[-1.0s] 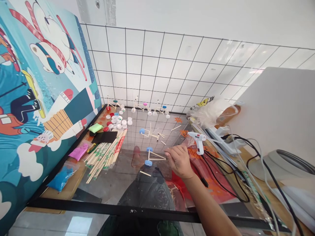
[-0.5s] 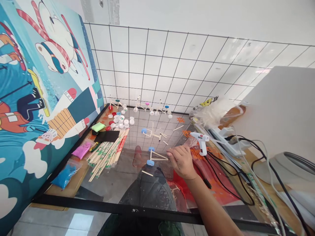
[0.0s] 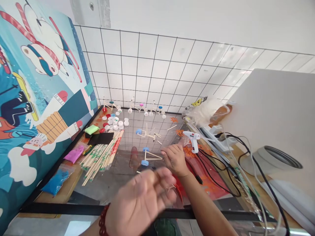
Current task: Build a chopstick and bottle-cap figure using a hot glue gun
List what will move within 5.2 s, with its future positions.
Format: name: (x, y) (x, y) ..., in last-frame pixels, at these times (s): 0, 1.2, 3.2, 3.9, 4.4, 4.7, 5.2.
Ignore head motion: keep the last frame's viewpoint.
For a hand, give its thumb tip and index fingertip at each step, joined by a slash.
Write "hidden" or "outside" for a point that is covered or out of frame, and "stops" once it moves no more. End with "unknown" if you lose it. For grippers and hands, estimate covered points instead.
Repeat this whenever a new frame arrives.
right hand: (163, 152)/(161, 152) (154, 164)/(153, 153) (156, 161)/(155, 153) (157, 160)/(157, 154) (165, 149)/(163, 147) (164, 149)/(162, 148) (163, 150)/(161, 149)

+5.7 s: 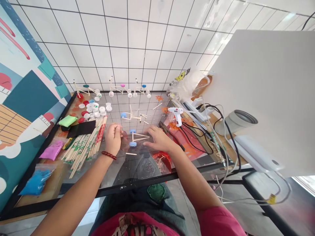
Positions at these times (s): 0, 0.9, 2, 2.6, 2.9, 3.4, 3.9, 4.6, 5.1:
chopstick frame with one blue cap wheel: (131, 117) (131, 117) (125, 117) (118, 116) (123, 120) (127, 120) stops
left hand: (119, 127)/(121, 128) (124, 126)/(123, 126) (123, 126)/(121, 114) (122, 122)/(121, 116) (126, 126)/(121, 115) (128, 126)/(122, 117) (128, 125)/(122, 116) (128, 124)/(121, 113) (129, 127)/(122, 114)
right hand: (143, 144)/(144, 135) (145, 125)/(144, 122) (127, 122)/(129, 121) (139, 115)/(137, 113) (138, 123)/(135, 118) (143, 126)/(138, 123) stops

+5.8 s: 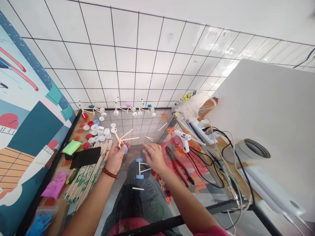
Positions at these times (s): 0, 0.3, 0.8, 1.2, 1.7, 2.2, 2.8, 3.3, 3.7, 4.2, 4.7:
chopstick frame with one blue cap wheel: (122, 140) (121, 142) (122, 141) (123, 142) (128, 143) (126, 146) (126, 146) (126, 146) (126, 146) (126, 146) (120, 142)
chopstick tricycle with blue seat: (147, 109) (147, 109) (147, 109) (147, 108) (147, 117) (131, 133) (134, 133) (134, 132) (150, 108) (148, 108) (147, 110)
left hand: (126, 144)/(124, 139) (128, 147)/(120, 138) (128, 147)/(121, 139) (130, 147)/(123, 140) (134, 151)/(126, 140) (131, 155)/(125, 143) (132, 154)/(123, 140) (130, 153)/(124, 143) (129, 151)/(123, 143) (129, 151)/(123, 142) (127, 149)/(119, 140)
right hand: (145, 151)/(141, 145) (148, 146)/(144, 141) (153, 118)/(155, 110) (149, 110)/(148, 105) (150, 119)/(150, 119) (135, 135)/(135, 134) (138, 136)/(137, 133) (140, 131)/(139, 129) (153, 108)/(152, 108) (150, 107)/(152, 102) (184, 168)/(181, 162)

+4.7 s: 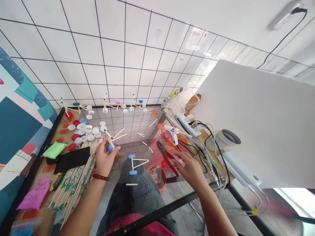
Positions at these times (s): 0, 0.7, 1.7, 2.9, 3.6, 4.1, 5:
chopstick frame with one blue cap wheel: (111, 140) (117, 148) (116, 157) (117, 162) (119, 163) (121, 164) (123, 166)
red-handled pliers: (166, 156) (171, 164) (135, 185) (130, 186) (135, 187) (129, 191) (134, 190)
left hand: (118, 146)/(109, 138) (126, 153)/(120, 144) (125, 152)/(123, 154) (131, 157)/(130, 158) (131, 158)/(131, 161) (132, 160)/(131, 166) (135, 160)/(135, 162)
right hand: (174, 159)/(171, 154) (174, 163)/(177, 166) (150, 188)/(142, 165) (151, 194)/(141, 179) (152, 194)/(141, 178) (152, 193)/(146, 183) (158, 191)/(150, 166)

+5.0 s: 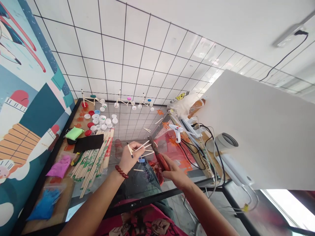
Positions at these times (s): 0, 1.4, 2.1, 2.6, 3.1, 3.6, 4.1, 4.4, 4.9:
chopstick frame with one blue cap wheel: (134, 151) (136, 152) (126, 144) (126, 139) (126, 139) (125, 140) (123, 140) (130, 128) (128, 125)
red-handled pliers: (157, 155) (158, 156) (171, 152) (178, 153) (179, 152) (179, 149) stops
left hand: (145, 148)/(144, 150) (146, 150)/(146, 153) (137, 143)/(136, 144) (128, 142)/(127, 144) (134, 144)/(127, 135) (130, 150)/(119, 132) (127, 146)/(120, 134) (133, 134)/(128, 123) (134, 131)/(127, 124)
right hand: (163, 175)/(156, 155) (154, 169)/(154, 163) (168, 159)/(171, 152) (174, 161)/(179, 154) (176, 160)/(180, 154) (174, 155)/(177, 149) (173, 131)/(175, 131) (176, 127)/(175, 126) (168, 137)/(170, 136)

